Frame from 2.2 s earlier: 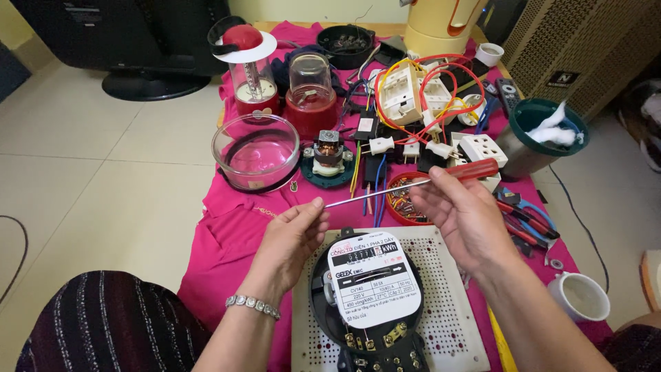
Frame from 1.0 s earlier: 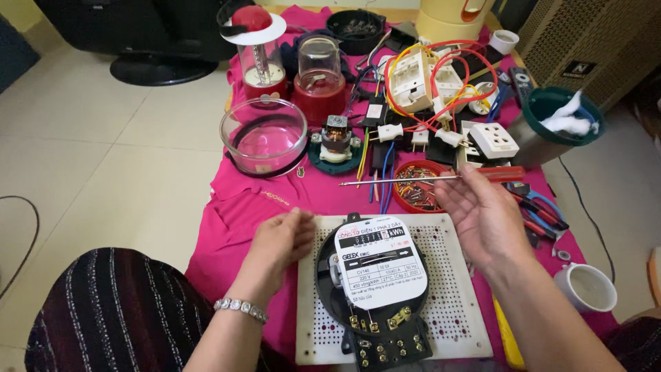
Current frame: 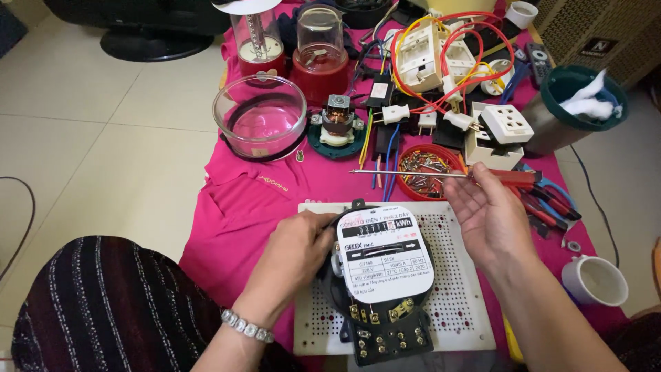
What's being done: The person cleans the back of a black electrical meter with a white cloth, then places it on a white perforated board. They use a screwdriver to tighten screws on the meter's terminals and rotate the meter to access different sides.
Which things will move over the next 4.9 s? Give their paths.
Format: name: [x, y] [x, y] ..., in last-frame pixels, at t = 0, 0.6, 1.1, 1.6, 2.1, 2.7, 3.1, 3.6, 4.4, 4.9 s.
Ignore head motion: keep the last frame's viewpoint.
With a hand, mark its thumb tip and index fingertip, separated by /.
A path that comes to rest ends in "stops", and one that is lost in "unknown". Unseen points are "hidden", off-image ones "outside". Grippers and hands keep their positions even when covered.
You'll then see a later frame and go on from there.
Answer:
black electrical meter with white faceplate: [380, 274] [383, 270] [385, 282] [374, 267] [375, 252] [382, 254] stops
red-handled screwdriver: [451, 176] [459, 171] [453, 173] [456, 171] [465, 164] [459, 148] [451, 143] [443, 141] [402, 130] [373, 133]
left hand: [336, 232]/[345, 218] [342, 227]/[353, 208] [344, 229]/[350, 220] [335, 207]/[340, 218] [320, 206]/[337, 210] [324, 209]/[343, 209] stops
right hand: [481, 161]/[475, 174] [493, 159]/[485, 170] [486, 162]/[479, 174] [492, 159]/[482, 168] [500, 152]/[488, 155] [473, 135]/[471, 133] [452, 138]/[452, 131] [437, 143]/[442, 131] [383, 142]/[396, 116] [363, 151]/[368, 120]

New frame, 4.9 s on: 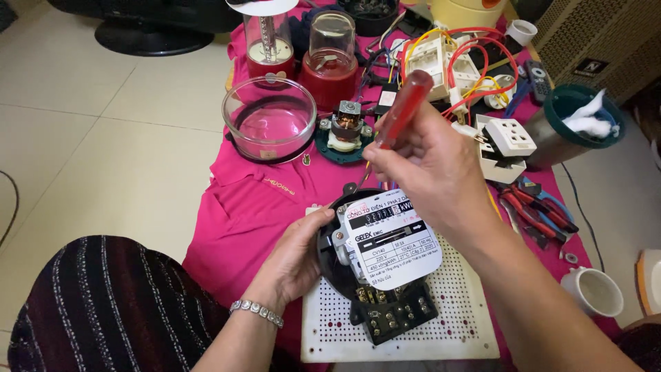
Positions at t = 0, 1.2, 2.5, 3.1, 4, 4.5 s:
red-handled screwdriver: [384, 143] [368, 140] [382, 134] [379, 139] [397, 140] [389, 150]
right hand: [373, 159]/[380, 129] [364, 167]/[354, 154] [364, 80]/[341, 70] [349, 93]/[322, 72] [408, 41]/[373, 46] [432, 42]/[402, 110]

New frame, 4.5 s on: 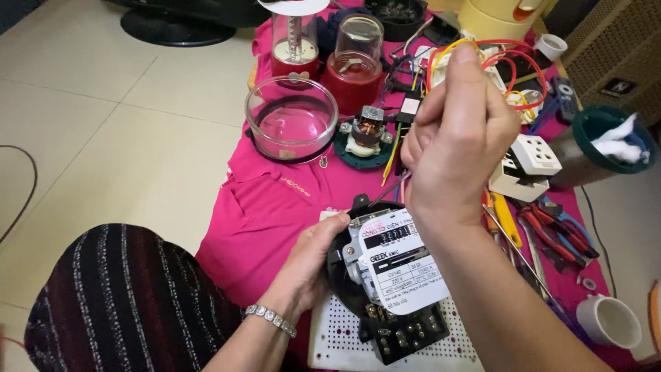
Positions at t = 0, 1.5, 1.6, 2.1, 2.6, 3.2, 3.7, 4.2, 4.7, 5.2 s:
red-handled screwdriver: [419, 163] [391, 169] [395, 168] [459, 180] [494, 162] [459, 167] [443, 171] [436, 162] [413, 155] [409, 147]
right hand: [478, 54]/[437, 122] [354, 104]/[356, 170] [369, 103]/[370, 169] [449, 109]/[450, 171] [587, 52]/[561, 130] [494, 80]/[489, 140] [470, 89]/[469, 147] [458, 75]/[444, 132] [431, 86]/[404, 118] [419, 65]/[399, 115]

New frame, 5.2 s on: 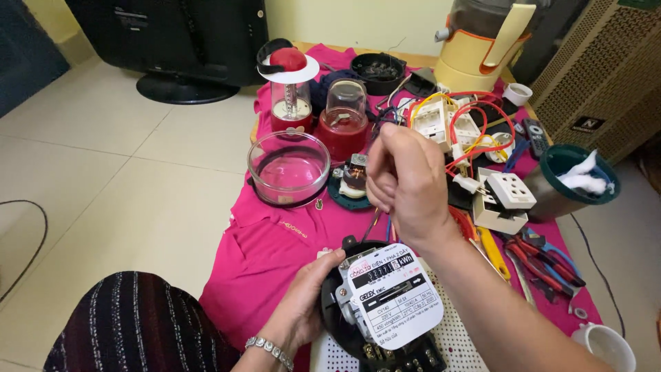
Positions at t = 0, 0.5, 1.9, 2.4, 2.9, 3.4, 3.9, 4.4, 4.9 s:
black electrical meter with white faceplate: [385, 308] [381, 309] [376, 313] [362, 323] [362, 326] [376, 329] [382, 343] [391, 332] [389, 331]
red-handled screwdriver: [386, 198] [385, 201] [504, 282] [511, 276] [510, 287] stops
left hand: [340, 254]/[356, 262] [340, 250]/[357, 262] [338, 249]/[352, 266] [320, 256]/[338, 269] [326, 256]/[338, 269] [349, 256]/[363, 269] [333, 276]/[348, 277] [328, 275]/[340, 271] [335, 279]/[342, 277]
right hand: [390, 131]/[378, 170] [387, 133]/[377, 168] [512, 272]/[517, 277] [502, 281]/[514, 280] [430, 289]/[415, 278] [414, 314]/[404, 320] [419, 343]/[418, 312] [433, 336]/[427, 304] [429, 328]/[423, 309]

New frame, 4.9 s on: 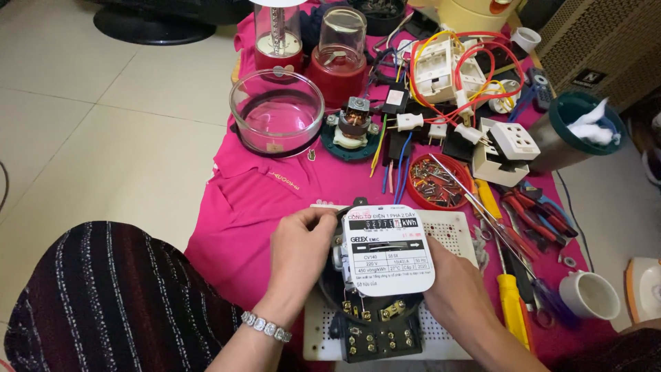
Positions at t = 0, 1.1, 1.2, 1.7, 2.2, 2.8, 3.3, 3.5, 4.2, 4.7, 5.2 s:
black electrical meter with white faceplate: [381, 271] [371, 265] [374, 263] [375, 262] [366, 261] [362, 263] [361, 264] [363, 267] [362, 262] [365, 265] [368, 266]
left hand: [329, 221]/[335, 220] [304, 235]/[300, 240] [306, 234]/[298, 242] [320, 262]/[309, 251] [313, 262]/[311, 253] [307, 260]/[304, 268] [303, 256]/[302, 269] [302, 259]/[301, 272] [304, 261]/[304, 263] [305, 269]/[307, 265] [309, 277]/[310, 268]
right hand: [420, 268]/[414, 251] [418, 259]/[403, 252] [418, 261]/[405, 247] [411, 262]/[405, 262] [402, 277]/[401, 258] [405, 281]/[401, 276] [402, 285]/[397, 282] [400, 287]/[395, 283] [401, 288]/[398, 278] [402, 291]/[402, 280] [404, 292]/[407, 279]

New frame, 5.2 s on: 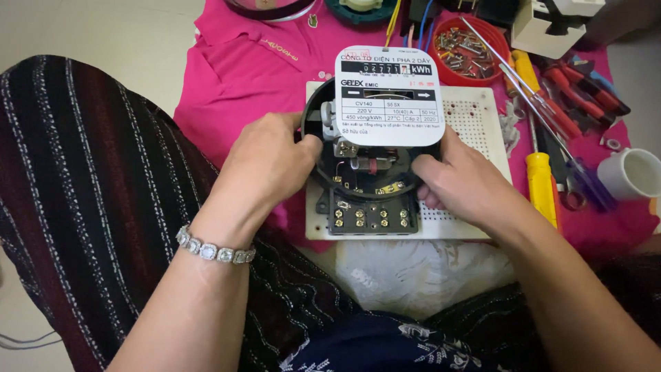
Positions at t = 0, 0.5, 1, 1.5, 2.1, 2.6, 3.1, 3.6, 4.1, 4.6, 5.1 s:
black electrical meter with white faceplate: [378, 136] [378, 135] [374, 139] [368, 154] [363, 160] [370, 158] [372, 155] [371, 152] stops
left hand: [310, 142]/[314, 141] [311, 137]/[313, 136] [301, 110]/[310, 106] [352, 86]/[359, 84] [350, 93]/[360, 92] [356, 96]/[362, 89] [360, 90]/[361, 86] [344, 76]/[346, 74] [313, 108]/[319, 111] [313, 105]/[318, 114] [313, 103]/[318, 118]
right hand: [418, 165]/[423, 157] [416, 160]/[418, 153] [412, 159]/[420, 133] [406, 161]/[414, 132] [405, 165]/[415, 125] [412, 164]/[420, 121] [408, 166]/[418, 127] [405, 170]/[418, 131] [401, 166]/[413, 130] [408, 171]/[413, 139] [408, 174]/[415, 142]

